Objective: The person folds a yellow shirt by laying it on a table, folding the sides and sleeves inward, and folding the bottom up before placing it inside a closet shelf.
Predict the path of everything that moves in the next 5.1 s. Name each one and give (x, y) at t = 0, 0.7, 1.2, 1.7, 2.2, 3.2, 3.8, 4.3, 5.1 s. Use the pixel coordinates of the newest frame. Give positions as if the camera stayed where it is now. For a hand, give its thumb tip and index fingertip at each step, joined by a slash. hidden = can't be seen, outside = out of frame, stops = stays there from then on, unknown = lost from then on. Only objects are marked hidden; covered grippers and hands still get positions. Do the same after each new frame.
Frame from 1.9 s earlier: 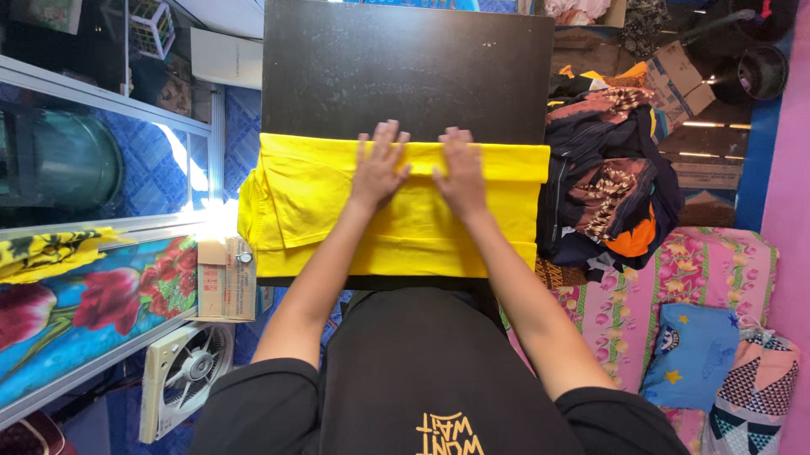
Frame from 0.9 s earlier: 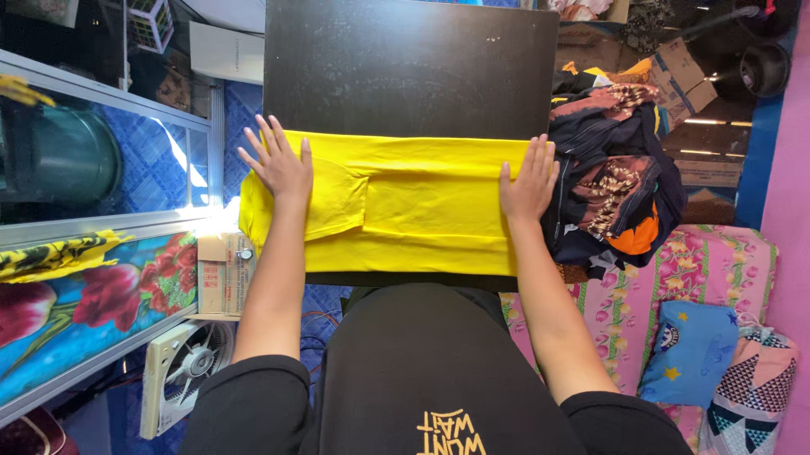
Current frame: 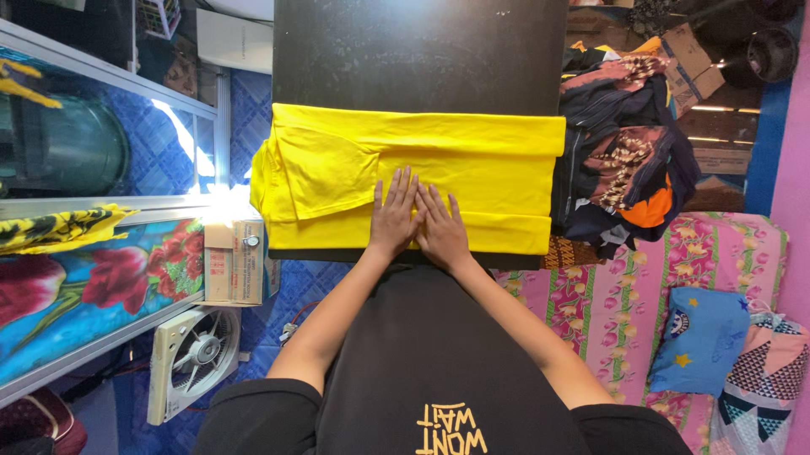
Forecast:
yellow polo shirt: (410, 181) (410, 181) (410, 181) (410, 181) (410, 181) (410, 181) (410, 181) (404, 182) (516, 193)
left hand: (426, 211)/(415, 177) (412, 221)/(407, 189) (320, 213)/(288, 193) (362, 220)/(348, 197) (436, 238)/(435, 209) (441, 215)/(433, 201) (506, 140)/(503, 121) (523, 136)/(520, 122) (598, 116)/(608, 98)
right hand: (416, 225)/(417, 193) (486, 219)/(511, 190) (505, 221)/(529, 194) (523, 241)/(561, 232) (549, 244)/(550, 244) (534, 235)/(533, 236) (516, 240)/(519, 237) (512, 241)/(513, 239) (606, 243)/(609, 241)

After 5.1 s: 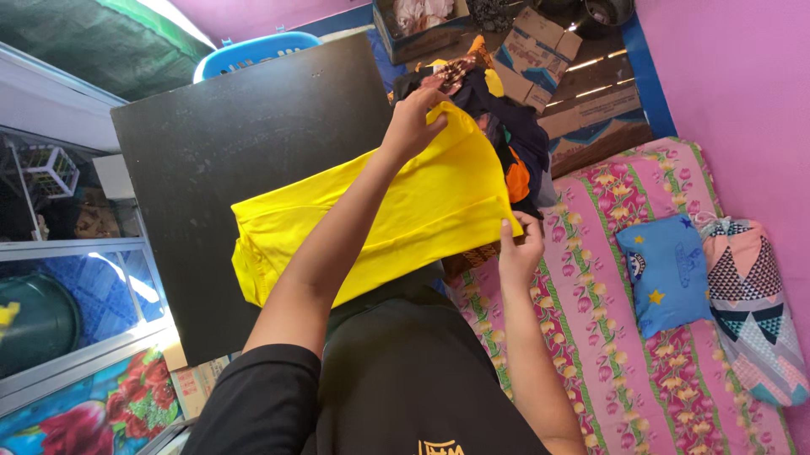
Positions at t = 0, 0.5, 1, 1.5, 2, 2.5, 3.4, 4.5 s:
yellow polo shirt: (380, 215) (352, 225) (331, 221) (311, 226) (297, 222) (308, 214) stops
left hand: (445, 115)/(445, 97) (394, 127)/(400, 116) (354, 141)/(343, 130) (302, 162)/(307, 152) (266, 177)/(268, 172) (284, 190)/(273, 173) (338, 228)/(320, 200) (357, 194)/(333, 166)
right hand: (507, 219)/(511, 215) (452, 234)/(456, 223) (392, 258)/(392, 246) (349, 281)/(340, 265) (316, 292)/(304, 281) (317, 293)/(309, 281) (339, 242)/(328, 206) (343, 197)/(337, 160)

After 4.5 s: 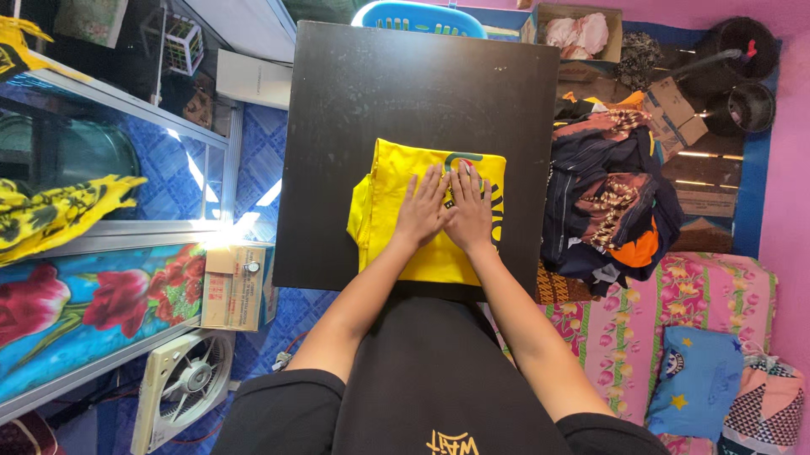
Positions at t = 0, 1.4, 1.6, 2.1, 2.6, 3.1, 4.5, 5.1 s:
yellow polo shirt: (430, 211) (430, 211) (430, 211) (429, 225) (429, 224) (446, 158) (444, 152) (446, 163)
left hand: (458, 209)/(447, 173) (434, 183)/(421, 148) (413, 177)/(402, 145) (403, 176)/(401, 153) (399, 161)/(401, 149) (404, 98)/(402, 91) (380, 198)/(370, 193) (381, 205)/(374, 192)
right hand: (442, 205)/(454, 170) (458, 194)/(471, 164) (473, 187)/(483, 161) (491, 179)/(494, 159) (497, 172)/(497, 172) (529, 128)/(528, 115) (478, 228)/(481, 210) (465, 239)/(472, 215)

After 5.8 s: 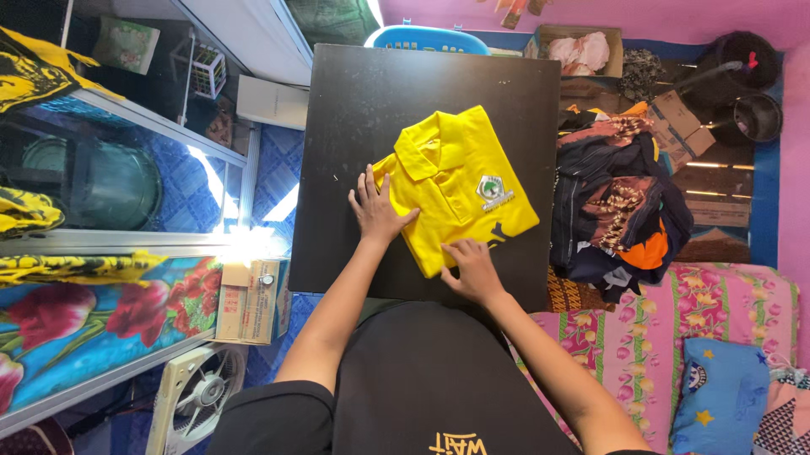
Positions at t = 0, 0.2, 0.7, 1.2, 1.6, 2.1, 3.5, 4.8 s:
left hand: (418, 211)/(385, 174) (417, 210)/(389, 169) (410, 200)/(396, 172) (447, 249)/(443, 214) (442, 251)/(440, 217) (427, 245)/(420, 213) (452, 229)/(446, 201) (394, 197)/(386, 182)
right hand: (444, 269)/(444, 245) (436, 275)/(435, 248) (421, 276)/(412, 250) (445, 251)/(456, 219) (449, 251)/(459, 219) (464, 249)/(475, 220) (458, 238)/(466, 206) (501, 225)/(517, 198)

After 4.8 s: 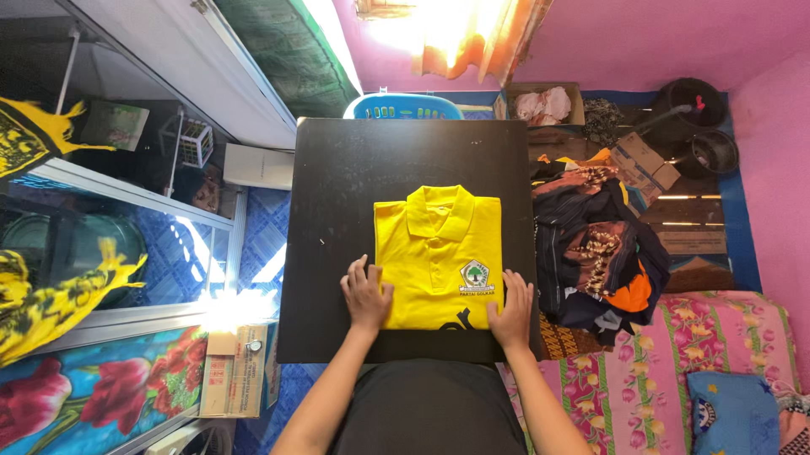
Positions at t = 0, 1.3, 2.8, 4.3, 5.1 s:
left hand: (385, 282)/(376, 268) (374, 216)/(369, 219) (414, 241)/(394, 213) (419, 210)/(411, 204) (380, 242)/(368, 216)
right hand: (495, 300)/(507, 273) (498, 222)/(504, 225) (462, 240)/(476, 213) (433, 237)/(432, 219) (481, 243)/(495, 217)

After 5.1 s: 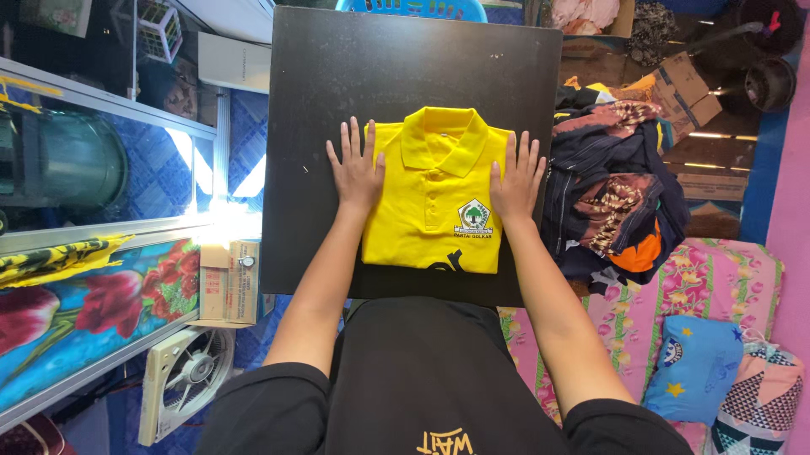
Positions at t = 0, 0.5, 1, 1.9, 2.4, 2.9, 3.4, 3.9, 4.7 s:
left hand: (381, 154)/(369, 123) (425, 206)/(414, 173) (411, 220)/(407, 190) (421, 230)/(413, 198) (405, 232)/(395, 200) (380, 212)/(370, 179) (422, 177)/(405, 138) (420, 154)/(398, 117) (417, 190)/(404, 157)
right hand: (494, 165)/(514, 136) (448, 210)/(462, 176) (442, 222)/(456, 190) (458, 238)/(469, 208) (447, 244)/(461, 212) (468, 222)/(491, 194) (476, 175)/(501, 142) (467, 158)/(489, 124) (468, 194)/(484, 161)

